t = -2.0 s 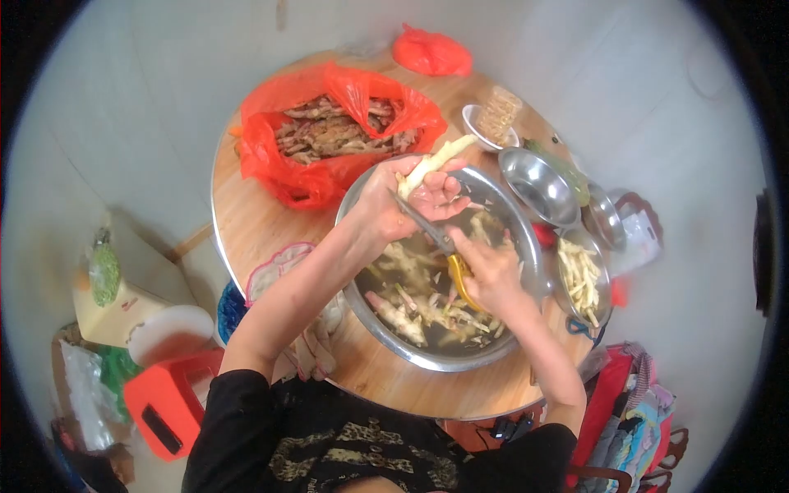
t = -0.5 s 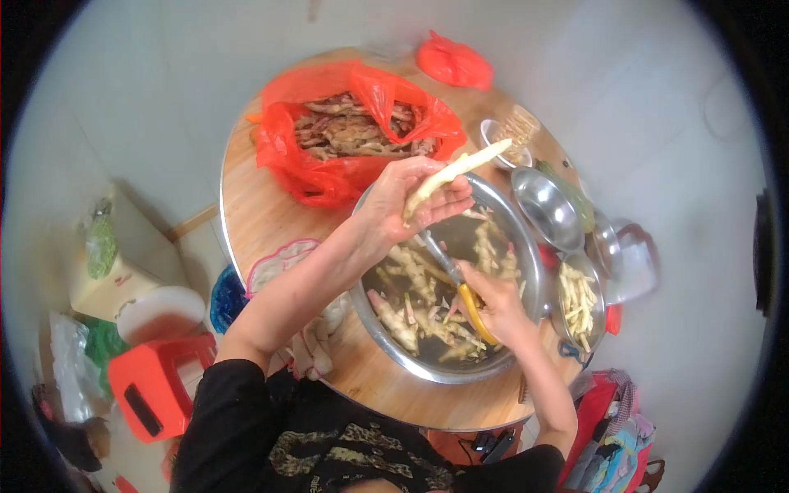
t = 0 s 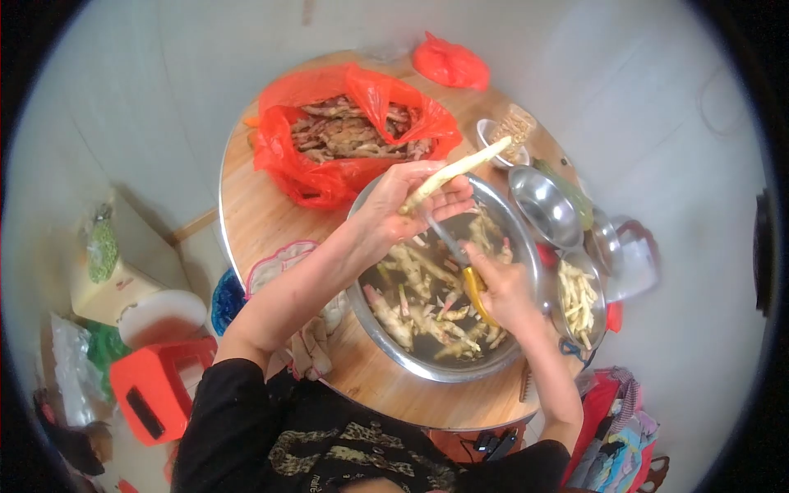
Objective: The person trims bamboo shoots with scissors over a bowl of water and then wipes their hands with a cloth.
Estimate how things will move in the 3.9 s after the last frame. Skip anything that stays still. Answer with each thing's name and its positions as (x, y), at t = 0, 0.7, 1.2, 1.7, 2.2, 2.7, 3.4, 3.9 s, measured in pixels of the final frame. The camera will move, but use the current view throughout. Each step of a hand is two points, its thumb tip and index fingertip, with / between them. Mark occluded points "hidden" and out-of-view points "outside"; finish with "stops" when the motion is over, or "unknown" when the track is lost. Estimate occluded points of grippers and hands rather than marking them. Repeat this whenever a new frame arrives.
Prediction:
yellow-handled scissors: (466, 265) (463, 271) (494, 279) (459, 291) (473, 296) (466, 283) (454, 292) (534, 214)
long slender pale shoot: (454, 170) (411, 162) (420, 164) (419, 160) (434, 160) (432, 182) (422, 184) (490, 211)
left hand: (440, 161)/(454, 166) (425, 132)/(451, 150) (408, 135)/(432, 167) (406, 130)/(430, 156) (429, 130)/(447, 173) (431, 145)/(450, 181) (427, 149)/(464, 175) (498, 247)/(496, 246)
right hand: (474, 277)/(466, 240) (455, 289)/(461, 247) (495, 293)/(498, 261) (464, 305)/(461, 270) (479, 313)/(478, 277) (477, 299)/(473, 263) (467, 305)/(461, 266) (510, 222)/(515, 215)

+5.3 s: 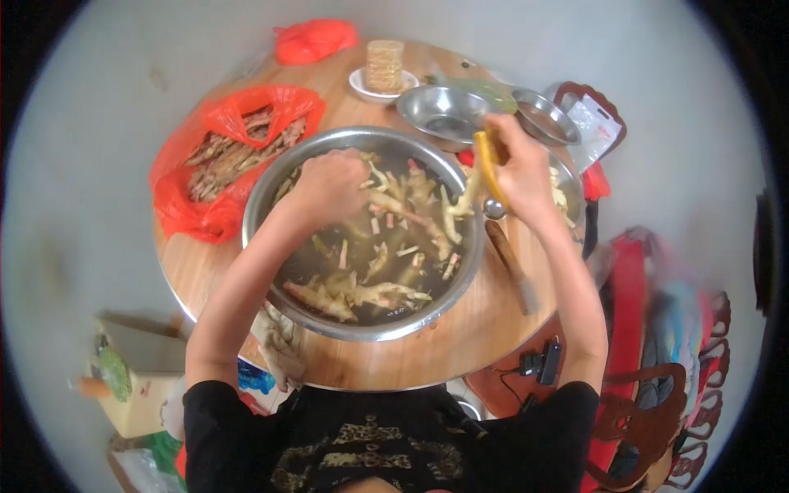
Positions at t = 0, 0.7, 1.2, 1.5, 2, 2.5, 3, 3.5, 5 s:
yellow-handled scissors: (485, 154) (533, 181) (413, 197) (406, 205) (403, 208) (406, 212) (396, 118) (390, 98) (373, 162)
long slender pale shoot: (464, 203) (513, 169) hidden hidden hidden hidden hidden hidden hidden
knobby branched pale shoot: hidden hidden (321, 174) (324, 179) (323, 193) (321, 210) (326, 155) (337, 125) (305, 142)
left hand: (361, 191)/(356, 184) (328, 169)/(325, 166) (333, 158)/(348, 145) (329, 163)/(318, 131) (332, 172)/(324, 148) (338, 185)/(345, 194) (327, 163)/(348, 147) (345, 143)/(334, 115) (294, 127)/(321, 123)
right hand: (479, 148)/(488, 121) (532, 181)/(538, 165) (398, 218)/(406, 191) (397, 232)/(408, 213) (393, 237)/(403, 201) (401, 241)/(409, 212) (374, 130)/(380, 131) (369, 116)/(377, 101) (383, 188)/(365, 136)

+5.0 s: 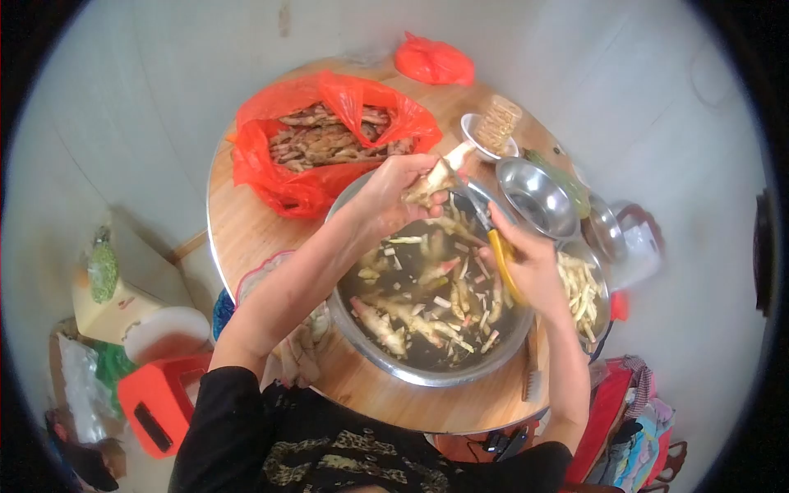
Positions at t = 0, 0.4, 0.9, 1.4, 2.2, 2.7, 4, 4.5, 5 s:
yellow-handled scissors: (491, 229) (476, 253) (493, 238) (472, 265) (457, 269) (470, 259) (443, 261) (462, 256) (443, 265)
knobby branched pale shoot: (438, 176) (437, 175) (438, 172) (431, 166) (431, 175) (429, 165) (413, 159) (411, 158) (416, 173)
left hand: (436, 157)/(459, 167) (413, 137)/(455, 171) (429, 144)/(453, 167) (429, 146)/(448, 153) (432, 154)/(447, 164) (431, 141)/(447, 153) (411, 135)/(429, 141) (405, 135)/(423, 139) (420, 151)/(435, 150)
right hand: (487, 255)/(496, 204) (485, 275)/(476, 234) (485, 268)/(492, 221) (479, 286)/(476, 243) (476, 291)/(467, 246) (472, 288)/(471, 242) (460, 287)/(445, 241) (465, 282)/(467, 236) (458, 287)/(443, 245)

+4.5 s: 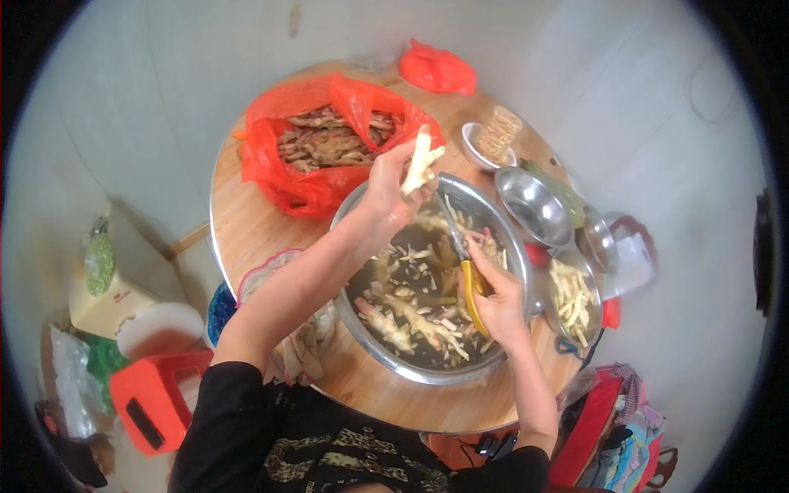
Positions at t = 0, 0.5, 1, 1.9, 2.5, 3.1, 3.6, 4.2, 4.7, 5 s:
yellow-handled scissors: (465, 259) (447, 267) (471, 244) (473, 246) (478, 259) (446, 272) (466, 257) (446, 271) (437, 276) (436, 273)
knobby branched pale shoot: (419, 164) (423, 178) (435, 175) (431, 176) (433, 180) (429, 176) (430, 179) (429, 165) (420, 159) (419, 161)
left hand: (414, 141)/(431, 146) (428, 158)/(442, 157) (437, 156)/(457, 163) (431, 155)/(456, 158) (432, 166)/(451, 167) (427, 163)/(446, 165) (436, 159)/(451, 163) (417, 149)/(438, 155) (407, 142)/(431, 146) (408, 142)/(438, 151)
right hand: (466, 284)/(471, 240) (459, 288)/(449, 247) (484, 273)/(475, 226) (483, 274)/(481, 227) (484, 284)/(486, 238) (464, 294)/(457, 247) (470, 288)/(472, 237) (444, 296)/(451, 251) (428, 300)/(437, 256) (429, 301)/(438, 256)

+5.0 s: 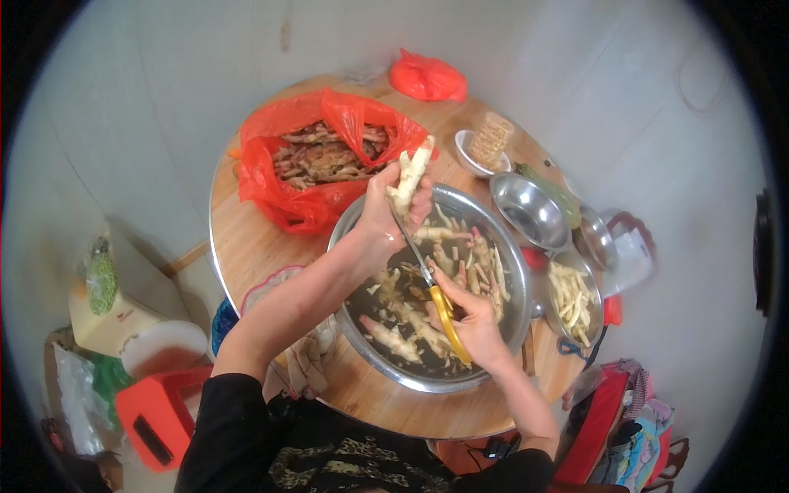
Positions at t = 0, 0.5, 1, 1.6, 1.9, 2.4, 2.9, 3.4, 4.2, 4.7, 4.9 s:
yellow-handled scissors: (433, 283) (492, 242) (461, 256) (476, 247) (454, 270) (461, 266) (448, 277) (444, 279) (473, 269) (472, 272) (457, 292)
knobby branched pale shoot: (412, 174) (436, 194) (430, 181) (427, 183) (428, 182) (435, 185) (437, 193) (436, 191) (443, 180) (442, 188) (432, 186)
left hand: (400, 156)/(430, 163) (427, 159)/(452, 184) (417, 158)/(436, 170) (418, 158)/(439, 168) (419, 156)/(441, 167) (425, 158)/(445, 173) (433, 173)/(448, 185) (435, 174)/(450, 185) (426, 156)/(449, 155) (432, 159)/(454, 162) (420, 157)/(443, 161)
right hand: (428, 311)/(435, 267) (486, 262)/(497, 226) (464, 277)/(468, 232) (480, 273)/(483, 224) (466, 292)/(458, 246) (470, 296)/(465, 245) (464, 294)/(450, 254) (462, 292)/(447, 252) (481, 292)/(475, 247) (484, 298)/(476, 249) (472, 309)/(462, 269)

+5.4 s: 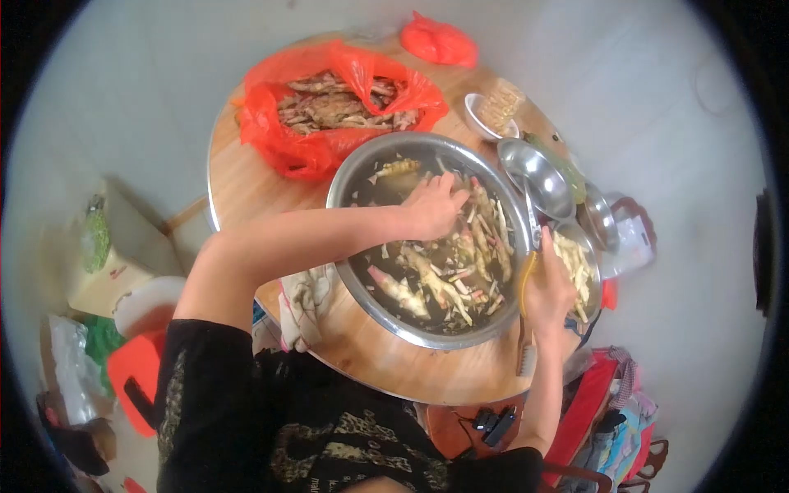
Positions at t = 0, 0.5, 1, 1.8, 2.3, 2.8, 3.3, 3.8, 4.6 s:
yellow-handled scissors: (535, 246) (530, 261) (511, 249) (494, 246) (493, 239) (530, 228) (523, 174) (532, 185) (522, 180)
knobby branched pale shoot: (460, 152) (474, 171) (462, 168) (467, 158) (458, 159) (471, 174) (484, 188) (483, 188) (489, 192)
left hand: (450, 215)/(465, 195) (482, 196)/(483, 178) (470, 158)/(479, 165) (473, 169)/(486, 166) (468, 163)/(482, 147) (475, 182)/(498, 170) (484, 198)/(509, 187) (489, 199)/(502, 184) (484, 209)/(502, 177)
right hand: (535, 268)/(550, 227) (516, 280)/(540, 245) (495, 270)/(517, 239) (478, 264)/(493, 231) (503, 240)/(473, 235) (505, 243)/(520, 223) (497, 191)/(525, 161) (508, 196)/(532, 177) (502, 194)/(522, 177)

